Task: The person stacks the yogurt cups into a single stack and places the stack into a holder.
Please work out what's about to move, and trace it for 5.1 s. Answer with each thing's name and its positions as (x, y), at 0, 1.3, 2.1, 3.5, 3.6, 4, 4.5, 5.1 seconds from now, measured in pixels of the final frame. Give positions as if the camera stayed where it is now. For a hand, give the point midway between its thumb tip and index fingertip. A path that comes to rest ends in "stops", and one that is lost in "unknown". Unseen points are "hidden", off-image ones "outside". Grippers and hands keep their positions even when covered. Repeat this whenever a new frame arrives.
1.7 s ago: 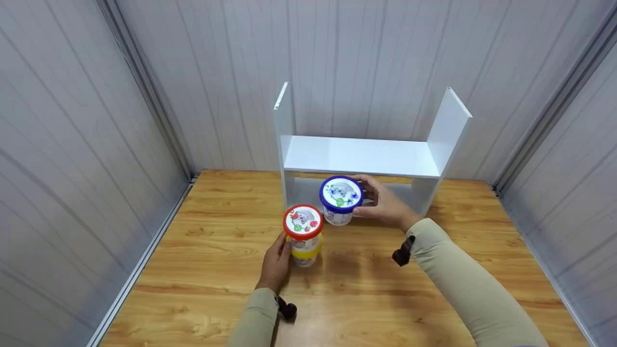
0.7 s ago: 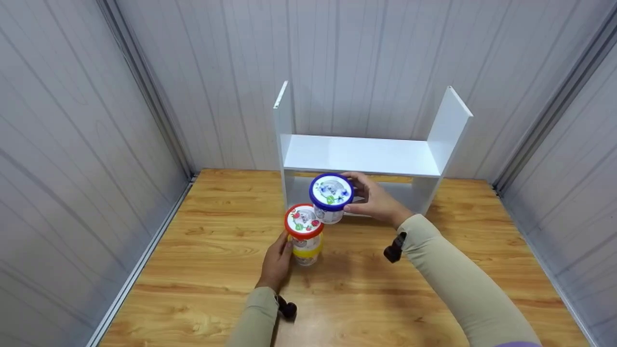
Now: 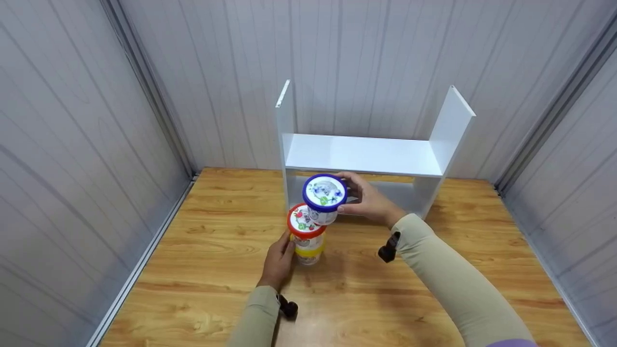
yogurt cup with blue lid: (324, 199) (312, 201) (308, 203) stops
right hand: (331, 191) (319, 192) (315, 194) (313, 193) (313, 193) (321, 192) (345, 190) (375, 185)

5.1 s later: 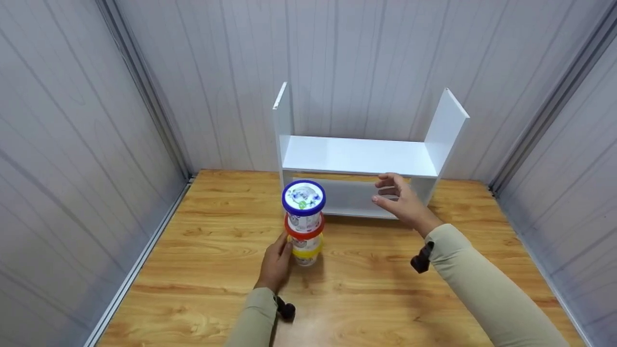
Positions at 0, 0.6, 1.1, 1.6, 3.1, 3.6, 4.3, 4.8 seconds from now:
right hand: (372, 186) (396, 181) (421, 177) (434, 174) (435, 163) stops

